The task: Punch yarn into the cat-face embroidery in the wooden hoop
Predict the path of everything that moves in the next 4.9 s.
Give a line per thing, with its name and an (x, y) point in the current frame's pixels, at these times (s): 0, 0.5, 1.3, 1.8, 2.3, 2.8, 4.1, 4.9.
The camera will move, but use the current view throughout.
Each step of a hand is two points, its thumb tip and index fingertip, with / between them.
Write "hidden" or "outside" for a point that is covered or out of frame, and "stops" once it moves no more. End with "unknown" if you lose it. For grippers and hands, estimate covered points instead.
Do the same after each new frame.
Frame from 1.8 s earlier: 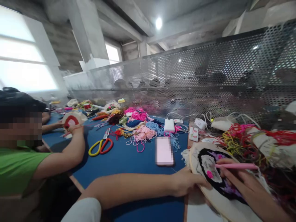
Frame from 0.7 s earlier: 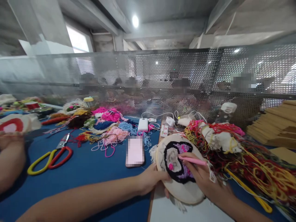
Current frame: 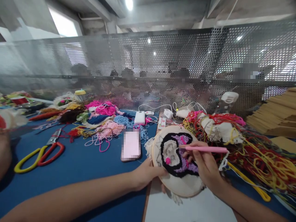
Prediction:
pink punch needle: (205, 149) (204, 155) (198, 155) (209, 146) (207, 148) (195, 156) (207, 149) (203, 155)
left hand: (170, 176)/(176, 167) (173, 180)/(175, 178) (175, 182)/(175, 180) (170, 179)/(173, 175) (171, 179)/(174, 174) (173, 181)/(173, 177) (171, 180)/(173, 175) (170, 183)/(173, 179)
right hand: (194, 150)/(189, 148) (189, 154)/(185, 150) (182, 153)/(182, 152) (195, 146)/(191, 146) (193, 146)/(189, 146) (182, 153)/(179, 150) (193, 148)/(189, 147) (187, 153)/(183, 149)

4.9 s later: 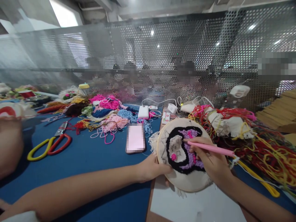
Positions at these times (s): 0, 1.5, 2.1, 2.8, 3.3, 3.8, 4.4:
pink punch needle: (210, 148) (206, 145) (215, 142) (220, 143) (219, 144) (215, 147) (211, 156)
right hand: (193, 146)/(188, 142) (190, 145)/(186, 141) (196, 142)/(192, 140) (199, 143)/(196, 140) (197, 143)/(193, 141) (194, 144)/(190, 141) (193, 149)/(187, 145)

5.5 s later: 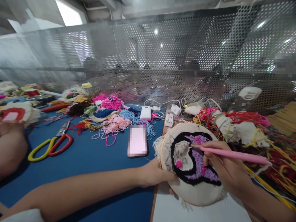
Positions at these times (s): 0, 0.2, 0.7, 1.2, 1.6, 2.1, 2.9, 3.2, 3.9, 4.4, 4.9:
wooden hoop with cat-face embroidery: (193, 163) (193, 164) (194, 163) (196, 163) (193, 163) (193, 163) (192, 164) (192, 164) (189, 171) stops
pink punch needle: (233, 155) (233, 155) (224, 159) (217, 160) (228, 145) (237, 144) (229, 155) (221, 159) (201, 150) (200, 150) (201, 153)
left hand: (181, 183)/(185, 178) (180, 182)/(184, 179) (183, 184)/(185, 178) (183, 187)/(186, 179) (183, 185)/(184, 181) (183, 185)/(185, 181) (184, 187)/(185, 182) (184, 185)/(184, 182) (158, 154)/(157, 172) (137, 160)/(139, 147) (134, 159)/(133, 133)
right hand: (207, 151)/(202, 147) (207, 152)/(202, 147) (200, 156)/(195, 149) (196, 155)/(193, 151) (205, 147)/(202, 146) (211, 145)/(206, 145) (200, 153)/(198, 150) (198, 152)/(194, 148) (187, 150)/(186, 150) (187, 152)/(185, 152) (189, 155)/(186, 152)

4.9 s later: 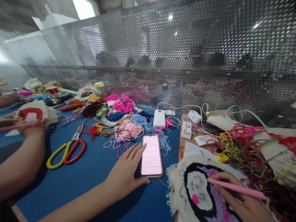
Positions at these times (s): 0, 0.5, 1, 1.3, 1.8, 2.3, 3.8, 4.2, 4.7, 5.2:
wooden hoop with cat-face embroidery: (209, 195) (209, 195) (209, 195) (209, 195) (209, 195) (209, 195) (208, 193) (206, 197) (205, 199) (205, 201)
pink punch needle: (236, 188) (235, 187) (236, 188) (236, 188) (235, 187) (234, 187) (226, 188) (227, 177) (222, 175) (234, 199)
left hand: (149, 180)/(147, 147) (148, 181)/(147, 145) (145, 178)/(153, 162) (145, 177)/(153, 162) (141, 175)/(151, 162) outside/(178, 203) (190, 206)/(189, 164) (178, 198)/(191, 182) (190, 204)/(196, 186) (193, 212)/(203, 189)
right hand: (217, 186)/(212, 179) (217, 187)/(212, 181) (216, 186)/(212, 180) (216, 185)/(213, 183) (215, 184)/(213, 181) (216, 183)/(212, 181) (206, 176)/(199, 170) (208, 175)/(203, 171) (206, 174)/(204, 176) (207, 185)/(202, 180)

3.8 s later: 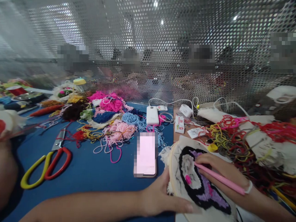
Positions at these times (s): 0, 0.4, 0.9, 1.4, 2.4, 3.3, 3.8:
wooden hoop with cat-face embroidery: (202, 181) (200, 185) (200, 187) stops
pink punch needle: (220, 178) (220, 168) (216, 166) (227, 187) (234, 170) (241, 167) (239, 167)
left hand: (190, 205)/(186, 160) (177, 196)/(189, 177) (189, 200)/(193, 180) (194, 210)/(200, 184) (193, 208)/(198, 178) (192, 207)/(197, 178) (192, 207)/(195, 177)
right hand: (202, 169)/(195, 164) (203, 168)/(198, 164) (201, 168)/(200, 169) (203, 177)/(198, 173) (213, 171)/(205, 170) (218, 167)/(208, 165) (217, 167)/(208, 166)

